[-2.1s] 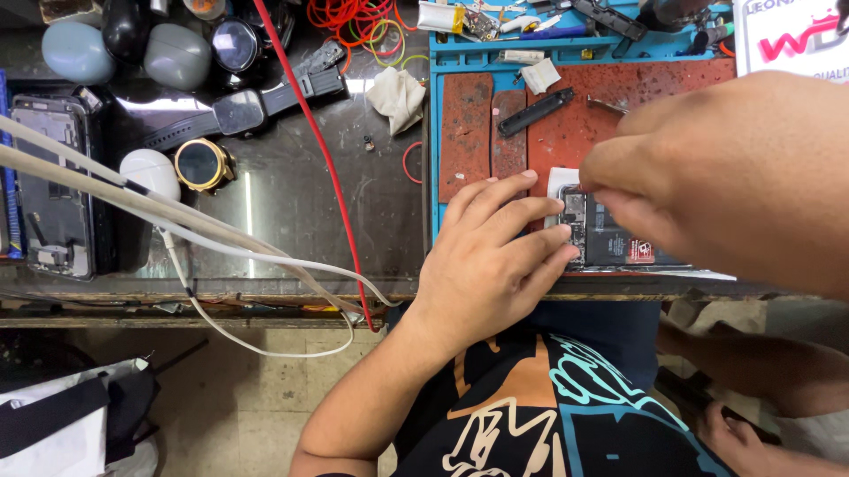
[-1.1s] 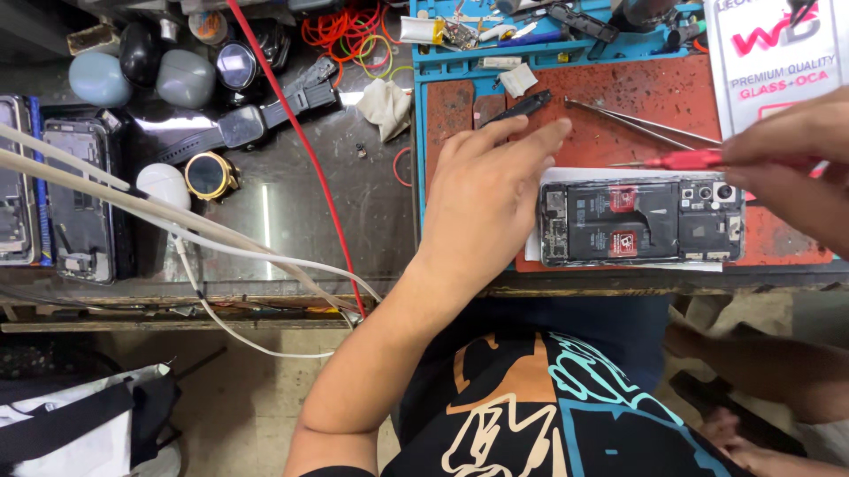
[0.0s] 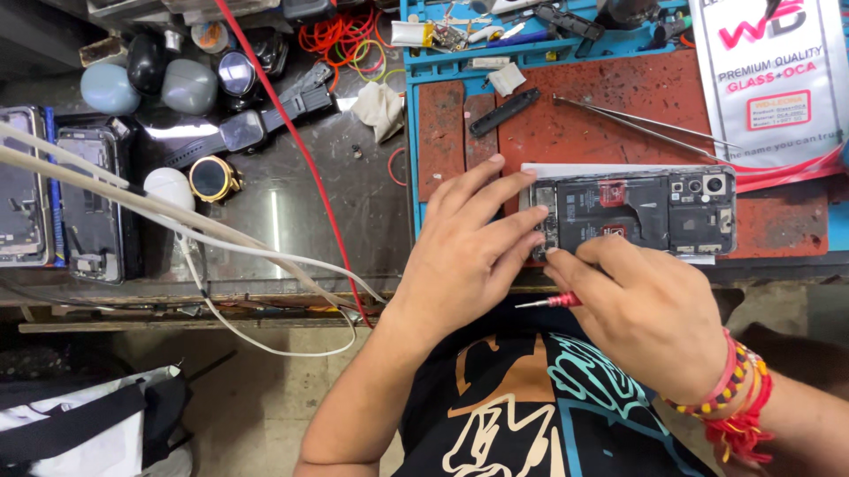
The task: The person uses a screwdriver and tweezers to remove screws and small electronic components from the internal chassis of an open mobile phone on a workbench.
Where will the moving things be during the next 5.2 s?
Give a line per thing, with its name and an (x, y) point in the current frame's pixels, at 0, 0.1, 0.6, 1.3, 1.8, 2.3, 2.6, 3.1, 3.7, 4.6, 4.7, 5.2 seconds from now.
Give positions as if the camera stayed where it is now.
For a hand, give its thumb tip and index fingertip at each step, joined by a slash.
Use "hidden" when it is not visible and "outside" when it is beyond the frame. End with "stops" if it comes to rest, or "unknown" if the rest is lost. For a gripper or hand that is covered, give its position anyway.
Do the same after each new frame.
red precision screwdriver: (562, 301) (552, 301) (556, 294) (532, 307) (555, 329) (611, 319) (578, 307) (566, 309) (592, 337) (650, 116) (655, 90) (668, 72)
left hand: (535, 242)/(539, 211) (535, 247)/(540, 213) (532, 265)/(540, 206) (534, 265)/(542, 208) (537, 264)/(544, 209) (533, 266)/(542, 211) (532, 267)/(541, 212) (532, 267)/(541, 212) (531, 266)/(540, 211) (526, 259)/(524, 182) (527, 259)/(525, 184) (534, 259)/(539, 229)
right hand: (565, 288)/(552, 258) (563, 288)/(549, 259) (565, 301)/(575, 269) (576, 290)/(561, 256) (571, 328)/(584, 298) (598, 293)/(600, 266) (594, 288)/(588, 262) (588, 289)/(588, 261) (604, 305)/(610, 290) (672, 130)/(683, 98) (671, 104)/(683, 86) (694, 91)/(689, 71)

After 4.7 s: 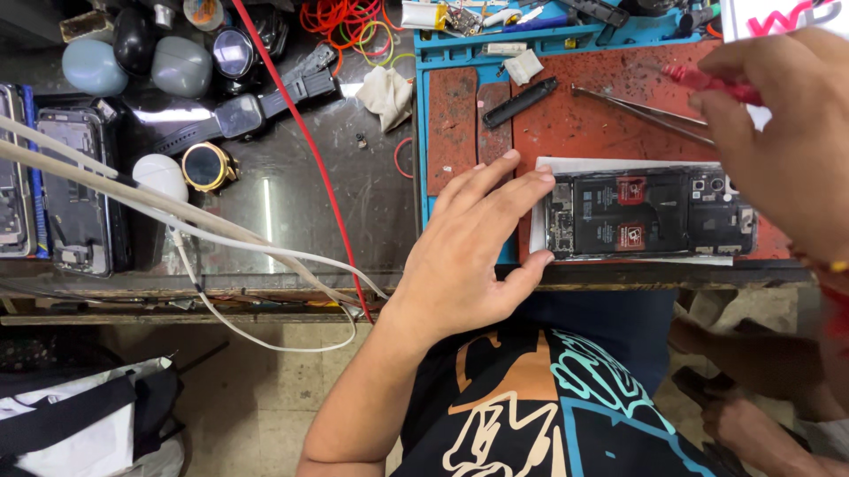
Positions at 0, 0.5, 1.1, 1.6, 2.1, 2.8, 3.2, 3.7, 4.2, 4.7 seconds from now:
red precision screwdriver: (716, 85) (722, 69) (728, 73) (694, 105) stops
metal tweezers: (653, 114) (653, 114) (653, 114) (676, 100) (685, 180) (698, 306) (697, 303) (677, 319) (762, 261) (698, 224)
left hand: (543, 257)/(546, 179) (551, 257)/(558, 227) (555, 261)/(544, 227) (558, 265)/(550, 222) (557, 260)/(555, 210) unknown
right hand: (700, 98)/(715, 79) (723, 84)/(719, 63) (706, 96)/(716, 79) (704, 128)/(700, 90) (684, 280)/(713, 246) (613, 283)/(655, 289) (612, 286)/(652, 290) (602, 293)/(645, 299) (818, 251)/(790, 245) (680, 252)/(691, 251)

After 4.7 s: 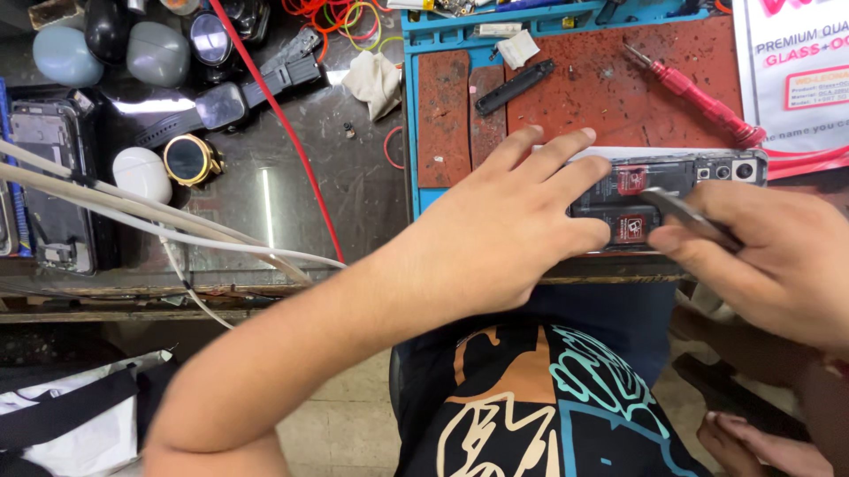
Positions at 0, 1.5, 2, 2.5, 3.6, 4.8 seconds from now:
metal tweezers: (692, 220) (673, 225) (637, 260) (617, 282) (594, 195) (622, 137)
small phone circuit board: (550, 224) (550, 224) (550, 224) (550, 224) (550, 224) (573, 213)
left hand: (547, 250)/(588, 234) (578, 247)/(580, 239) (537, 275)/(550, 171) (551, 270)/(544, 159) (547, 256)/(534, 156) (551, 263)/(530, 150)
right hand: (677, 244)/(690, 242) (640, 251)/(666, 238) (606, 305)/(594, 236) (608, 332)/(570, 239) (559, 242)/(563, 184) (596, 207)/(602, 168)

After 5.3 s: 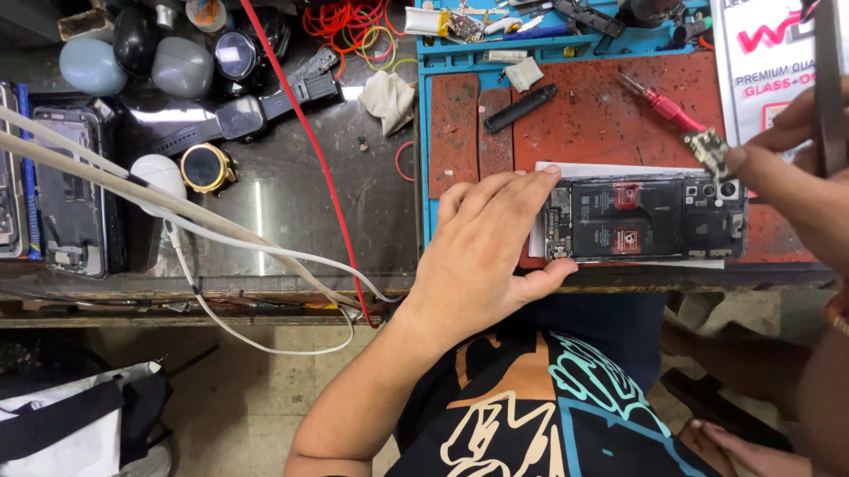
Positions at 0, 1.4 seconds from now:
metal tweezers: (829, 93) (766, 55)
small phone circuit board: (708, 152) (721, 102)
left hand: (569, 271)/(550, 170) (607, 289)/(621, 180)
right hand: (741, 164)/(768, 150) (766, 86)/(793, 57)

